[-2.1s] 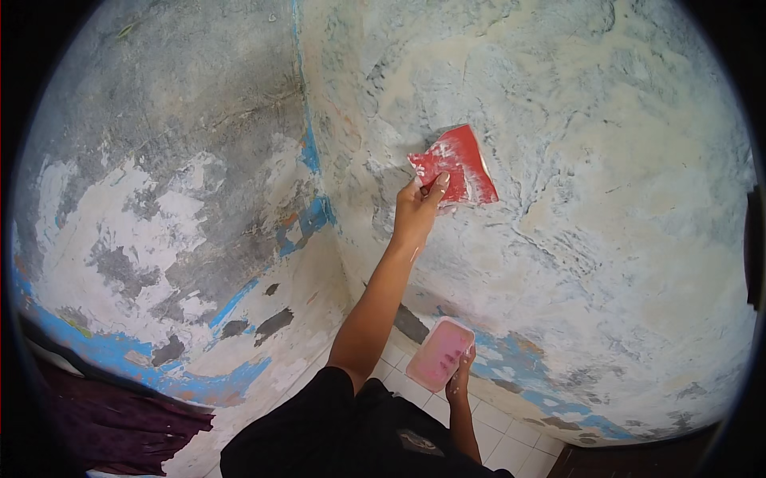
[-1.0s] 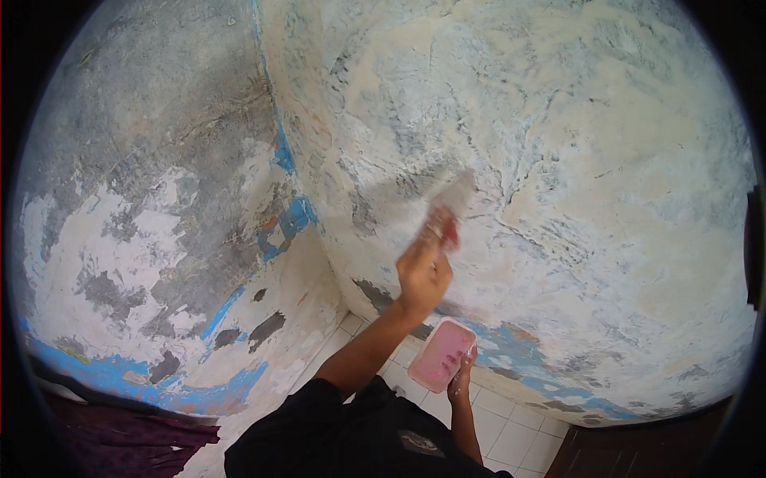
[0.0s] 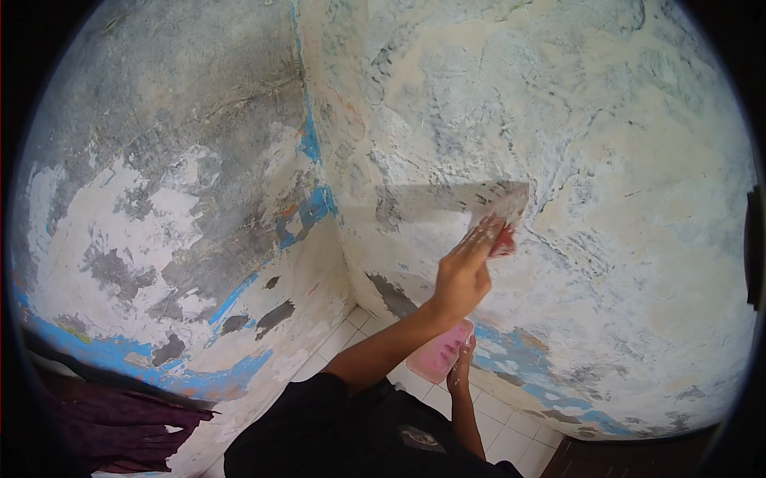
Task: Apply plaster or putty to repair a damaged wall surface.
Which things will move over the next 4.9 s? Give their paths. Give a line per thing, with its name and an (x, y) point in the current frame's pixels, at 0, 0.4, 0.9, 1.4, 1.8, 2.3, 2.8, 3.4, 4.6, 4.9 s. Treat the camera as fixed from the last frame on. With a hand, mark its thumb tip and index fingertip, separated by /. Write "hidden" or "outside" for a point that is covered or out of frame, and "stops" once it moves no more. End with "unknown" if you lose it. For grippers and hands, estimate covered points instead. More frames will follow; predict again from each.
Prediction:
red plastic putty scraper: (503, 215) (481, 213) (453, 150) (481, 151) (405, 156) (468, 129) (409, 147) (497, 153) (464, 218) (426, 293)
left hand: (479, 255)/(494, 219) (475, 252)/(489, 222) (451, 198)/(448, 156) (479, 200)/(491, 157) (422, 173)/(414, 134) (458, 180)/(465, 132) (420, 183)/(403, 142) (491, 203)/(505, 164) (463, 250)/(470, 219) (414, 308)/(416, 297)
right hand: (464, 343)/(470, 332) (464, 343)/(470, 331) (462, 345)/(469, 333) (467, 346)/(471, 335) (464, 338)/(468, 326) (465, 342)/(472, 329) (463, 341)/(468, 328) (462, 347)/(469, 335) (476, 356)/(477, 344) (477, 351)/(476, 340)

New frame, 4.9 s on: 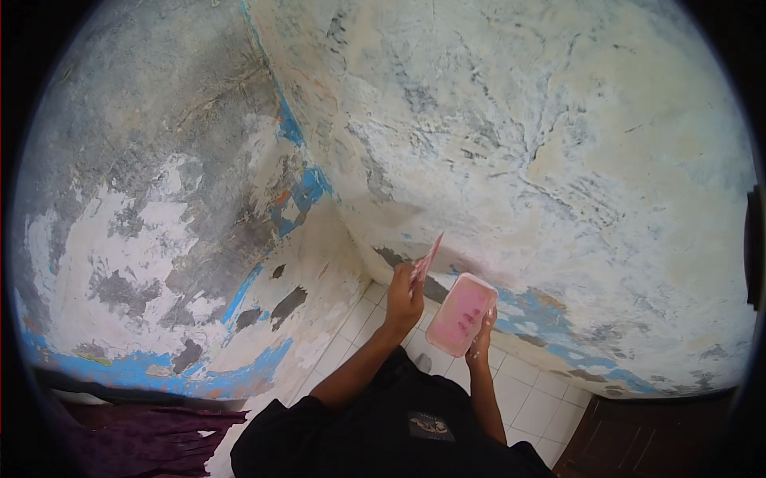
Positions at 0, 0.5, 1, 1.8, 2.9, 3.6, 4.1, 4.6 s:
red plastic putty scraper: (427, 261) (434, 308) (431, 295) (427, 293) (446, 303) (446, 301) (448, 302) (439, 302)
pink plastic putty tub: (462, 314) (446, 314) (449, 311) (440, 310) (436, 312) (439, 312) stops
left hand: (418, 278)/(418, 265) (423, 317)/(422, 309) (425, 311)/(426, 301) (420, 308)/(422, 300) (443, 310)/(447, 297) (439, 306)/(439, 298) (437, 307)/(439, 297) (431, 304)/(430, 293)
right hand: (490, 315)/(489, 303) (471, 308)/(472, 298) (473, 311)/(478, 300) (456, 310)/(468, 296) (464, 307)/(462, 292) (466, 309)/(462, 294) (470, 307)/(466, 292) (468, 308)/(469, 292)

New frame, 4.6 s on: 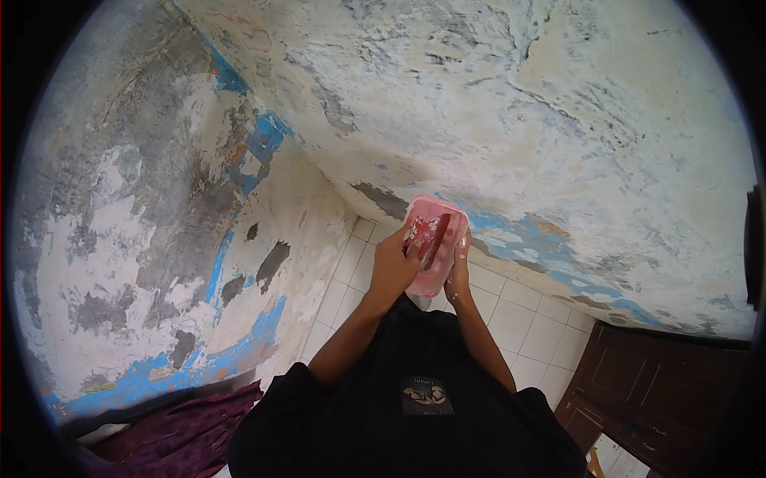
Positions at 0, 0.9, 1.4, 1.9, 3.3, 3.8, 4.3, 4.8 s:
red plastic putty scraper: (427, 239) (429, 248) (416, 250) (443, 219) (463, 205) (494, 202) (453, 195) (481, 195)
pink plastic putty tub: (432, 246) (428, 250) (464, 259) (496, 269) (499, 273) (510, 276) (494, 270) (505, 275)
left hand: (418, 243)/(415, 229) (421, 253)/(423, 245) (403, 250)/(407, 243) (437, 231)/(436, 221) (468, 217)/(465, 209) (506, 215)/(504, 205) (466, 207)/(463, 199) (483, 199)/(480, 196)
right hand: (461, 242)/(460, 222) (454, 243)/(460, 226) (486, 260)/(496, 250) (520, 268)/(529, 259) (520, 264)/(528, 254) (523, 261)/(530, 252) (515, 258)/(523, 249) (516, 258)/(523, 249)

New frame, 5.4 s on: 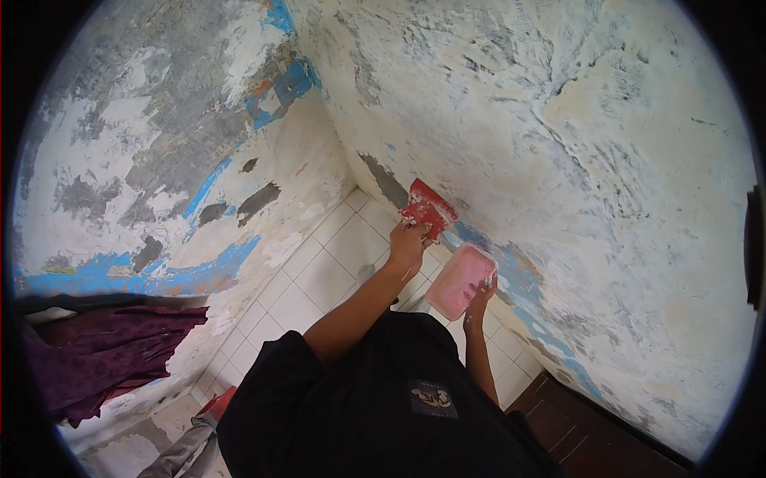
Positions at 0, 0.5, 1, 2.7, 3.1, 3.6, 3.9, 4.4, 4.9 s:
red plastic putty scraper: (429, 209) (431, 202) (444, 202) (385, 221) (377, 216) (368, 219) stops
pink plastic putty tub: (461, 282) (462, 284) (461, 281) (403, 221) (403, 221) (406, 223) (399, 223) (393, 221) (393, 221)
left hand: (428, 225)/(425, 213) (435, 219)/(433, 210) (442, 222)/(443, 210) (365, 225)/(373, 217) (355, 222)/(362, 215) (353, 230)/(356, 221) (352, 242)/(357, 231) (351, 242)/(356, 239) (354, 245)/(358, 240)
right hand: (485, 278)/(493, 273) (486, 282)/(494, 278) (489, 282)/(491, 275) (428, 231)/(437, 218) (423, 232)/(431, 216) (426, 239)/(438, 222) (406, 247)/(442, 233) (397, 251)/(451, 239) (397, 252)/(448, 239)

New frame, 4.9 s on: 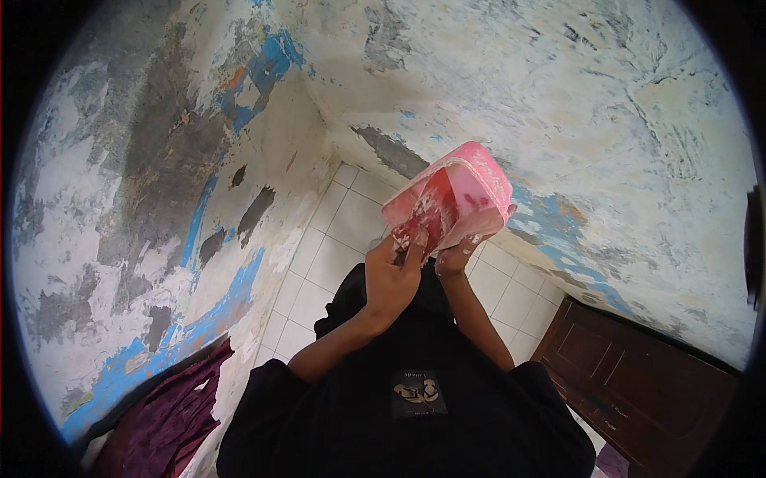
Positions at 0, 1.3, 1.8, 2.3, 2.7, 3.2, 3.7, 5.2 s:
red plastic putty scraper: (429, 213) (463, 164) (456, 161) (508, 181) (491, 160) (457, 161) (500, 175) (474, 189)
pink plastic putty tub: (450, 200) (536, 252) (534, 248) (527, 249) (523, 254) (514, 256) (521, 256) (513, 255)
left hand: (424, 240)/(424, 232) (474, 172)/(468, 164) (464, 178)/(459, 167) (504, 199)/(501, 188) (499, 175)/(501, 174) (463, 178)/(465, 173) (504, 184)/(500, 179) (481, 196)/(472, 186)
right hand: (475, 235)/(506, 205) (554, 260)/(568, 250) (550, 254)/(563, 241) (548, 250)/(557, 239) (543, 254)/(555, 242) (535, 253)/(545, 239) (539, 255)/(549, 243) (534, 252)/(542, 243)

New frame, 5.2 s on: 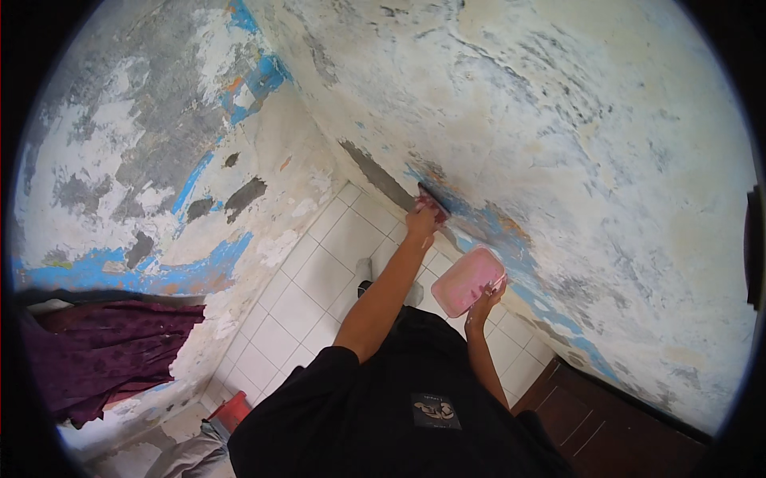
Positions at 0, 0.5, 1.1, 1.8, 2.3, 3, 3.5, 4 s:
red plastic putty scraper: (432, 204) (435, 197) (424, 198) (460, 185) (441, 188) (473, 259) (481, 248) (481, 254)
pink plastic putty tub: (468, 282) (478, 282) (476, 282) (475, 282) (467, 274) (473, 267) (464, 252) (460, 249)
left hand: (437, 211)/(433, 203) (438, 204)/(436, 195) (422, 201)/(421, 195) (466, 205)/(468, 199) (454, 206)/(452, 199) (468, 271)/(467, 261) (476, 254)/(477, 240) (470, 255)/(471, 245)
right hand: (490, 282)/(505, 277) (499, 287)/(512, 283) (498, 288)/(511, 283) (499, 286)/(510, 281) (494, 279)/(504, 272) (499, 271)/(505, 259) (489, 262)/(498, 246) (494, 257)/(495, 238)

